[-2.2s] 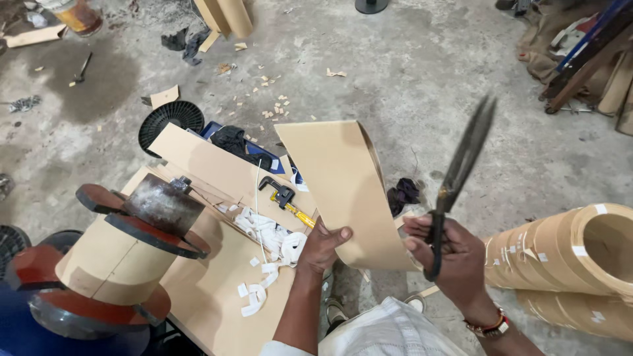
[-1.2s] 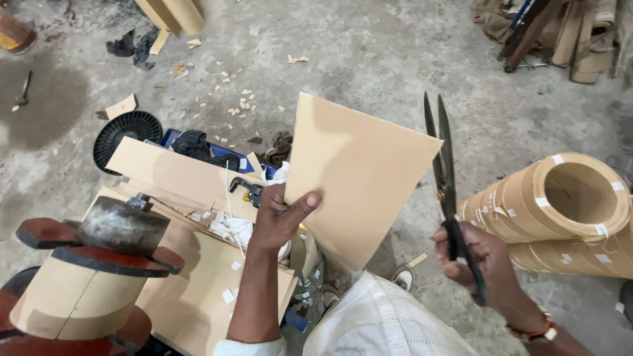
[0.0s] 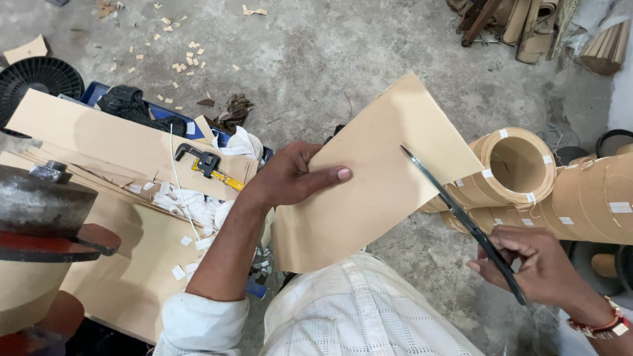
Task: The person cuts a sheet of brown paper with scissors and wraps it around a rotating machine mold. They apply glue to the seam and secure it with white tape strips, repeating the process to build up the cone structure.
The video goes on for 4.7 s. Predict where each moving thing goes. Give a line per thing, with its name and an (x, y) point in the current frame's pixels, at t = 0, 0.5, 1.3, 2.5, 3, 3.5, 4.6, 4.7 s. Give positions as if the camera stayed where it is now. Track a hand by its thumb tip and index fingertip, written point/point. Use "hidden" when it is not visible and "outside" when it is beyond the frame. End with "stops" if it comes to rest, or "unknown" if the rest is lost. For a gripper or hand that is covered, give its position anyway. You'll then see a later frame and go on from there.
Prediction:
black-handled scissors: (463, 220) (476, 227) (457, 227) (325, 210) (173, 250) (164, 259) stops
brown paper sheet: (366, 178) (385, 201) (374, 213) (230, 293) (171, 331) (182, 193) (119, 157) (121, 154)
left hand: (346, 175)/(347, 173) (377, 190)/(370, 191) (375, 198)/(373, 200) (201, 338)/(211, 331) outside/(155, 339) (35, 242)/(65, 212) (190, 315)/(179, 324) (188, 311)/(177, 319)
right hand: (470, 268)/(487, 263) (481, 280)/(487, 270) (452, 264)/(465, 266) (336, 230)/(332, 214) (178, 267)/(165, 257) (303, 234)/(301, 226) (163, 159)/(170, 147) (167, 152)/(174, 142)

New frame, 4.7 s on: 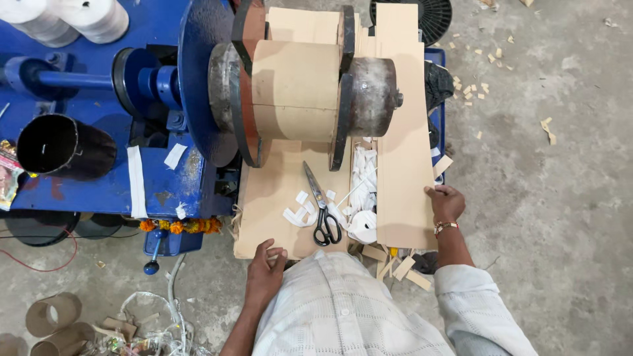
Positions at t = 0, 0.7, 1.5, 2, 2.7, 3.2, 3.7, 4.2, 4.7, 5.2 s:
brown paper sheet: (404, 138) (436, 198) (453, 215) (304, 209) (295, 183) (296, 173) (298, 170) (281, 176) (286, 171) (304, 111)
brown paper sheet: (405, 158) (401, 192) stops
rotating mold with red flanges: (295, 91) (295, 91) (295, 91) (302, 90) (314, 92) (315, 105) (321, 103) (320, 103) (325, 106) (316, 112)
left hand: (286, 250)/(273, 237) (381, 230)/(401, 204) (200, 130)/(172, 100) (215, 65)/(185, 19) (293, 104)/(308, 84) (297, 77)/(309, 77) (306, 69)/(320, 75) (309, 70)/(325, 71) (299, 62)/(324, 61) (283, 40)/(325, 55)
right hand: (421, 177)/(432, 178) (483, 216)/(463, 205) (489, 305)/(495, 304) (329, 206)/(327, 201) (322, 189)/(319, 189) (309, 196)/(312, 192) (314, 195)/(324, 197) (281, 90)/(291, 77) (273, 97)/(285, 74) (265, 147)/(286, 128)

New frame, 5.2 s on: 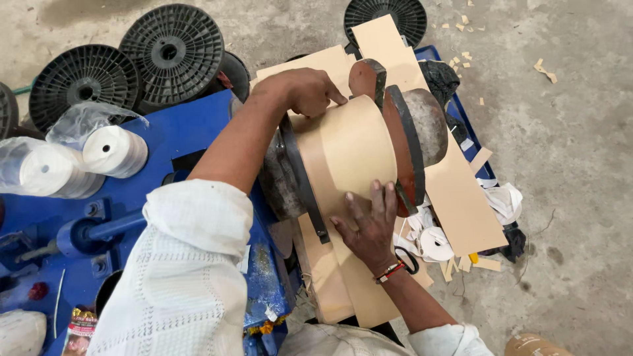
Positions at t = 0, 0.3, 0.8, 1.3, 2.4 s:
brown paper sheet: (354, 163) (350, 187) (347, 156) stops
left hand: (310, 105)/(349, 100) (296, 118)/(344, 104) (310, 109)/(346, 107) (317, 115)/(342, 113) (323, 117)/(316, 89)
right hand: (329, 212)/(344, 187) (318, 155)/(324, 133) (331, 218)/(355, 188) (377, 176)/(356, 165) (342, 130)/(318, 123)

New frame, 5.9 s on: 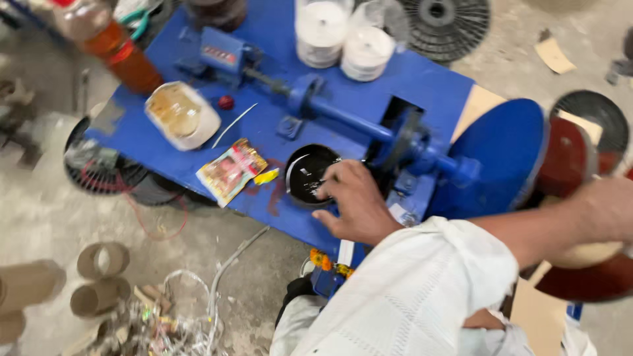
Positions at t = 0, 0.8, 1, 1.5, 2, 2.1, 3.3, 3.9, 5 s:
brown paper sheet: (589, 252) (568, 224) (572, 214) (578, 228) (579, 233) (574, 232) (565, 230) (560, 233) (583, 218)
rotating mold with red flanges: (589, 218) (547, 214) (556, 211) (563, 220) (560, 223) (555, 222) (566, 226) (548, 221) (558, 213)
left hand: (623, 227)/(626, 231) (597, 211)/(565, 198) (603, 209)/(564, 197) (602, 213)/(560, 200) (598, 214)/(556, 200) (597, 213)/(555, 198) (577, 209)/(549, 196) (548, 201)/(537, 195) (507, 219)/(520, 209)
right hand: (313, 217)/(318, 198) (550, 249)/(569, 231) (574, 222)/(598, 208) (530, 229)/(567, 211) (496, 240)/(563, 228) (502, 240)/(578, 226) (611, 245)/outside (606, 229)/(603, 217) (600, 238)/(611, 227)

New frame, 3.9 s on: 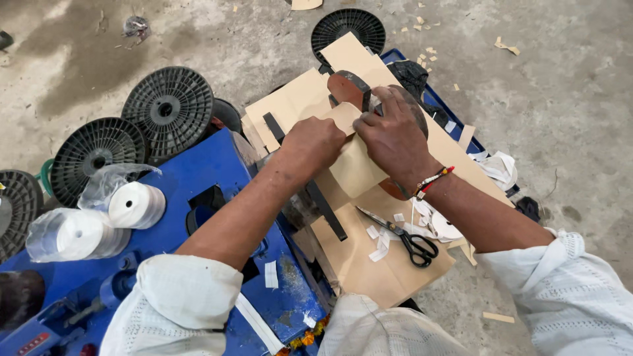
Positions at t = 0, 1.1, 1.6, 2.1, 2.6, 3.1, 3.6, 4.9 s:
brown paper sheet: (354, 163) (342, 150) (339, 140) (337, 152) (345, 141) (344, 152) stops
rotating mold with red flanges: (348, 158) (339, 154) (342, 154) (337, 155) (352, 139) (345, 163) (338, 160) (343, 148)
left hand: (337, 145)/(329, 148) (323, 191)/(323, 175) (317, 176)/(315, 173) (313, 177)/(312, 175) (356, 196)/(353, 197) (332, 233)/(309, 216) (317, 239)/(302, 231) (315, 248)/(307, 248)
right hand: (370, 131)/(361, 125) (373, 141)/(369, 127) (344, 177)/(330, 151) (365, 160)/(364, 136) (381, 145)/(384, 138) (211, 350)/(182, 321) outside/(193, 333) (343, 194)/(331, 164)

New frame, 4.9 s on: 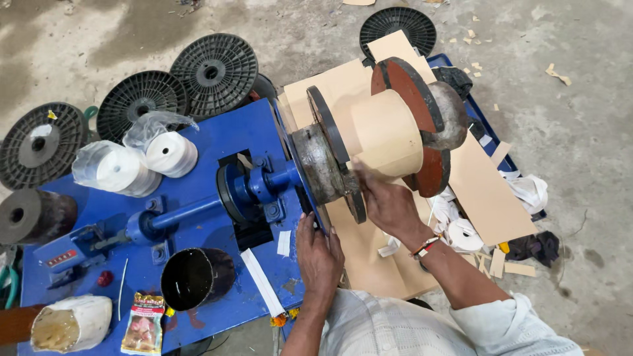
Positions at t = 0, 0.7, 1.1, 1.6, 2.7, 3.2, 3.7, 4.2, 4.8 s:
white tape strip: (390, 247) (390, 247) (390, 247) (390, 247) (390, 247) (390, 247) (390, 247) (390, 247) (410, 267)
right hand: (372, 182)/(365, 150) (387, 173)/(382, 145) (457, 145)/(453, 116) (454, 143)/(446, 117) (337, 194)/(336, 172) (357, 205)/(347, 190) (461, 253)/(474, 237) (396, 243)/(404, 222) (413, 273)/(409, 253)

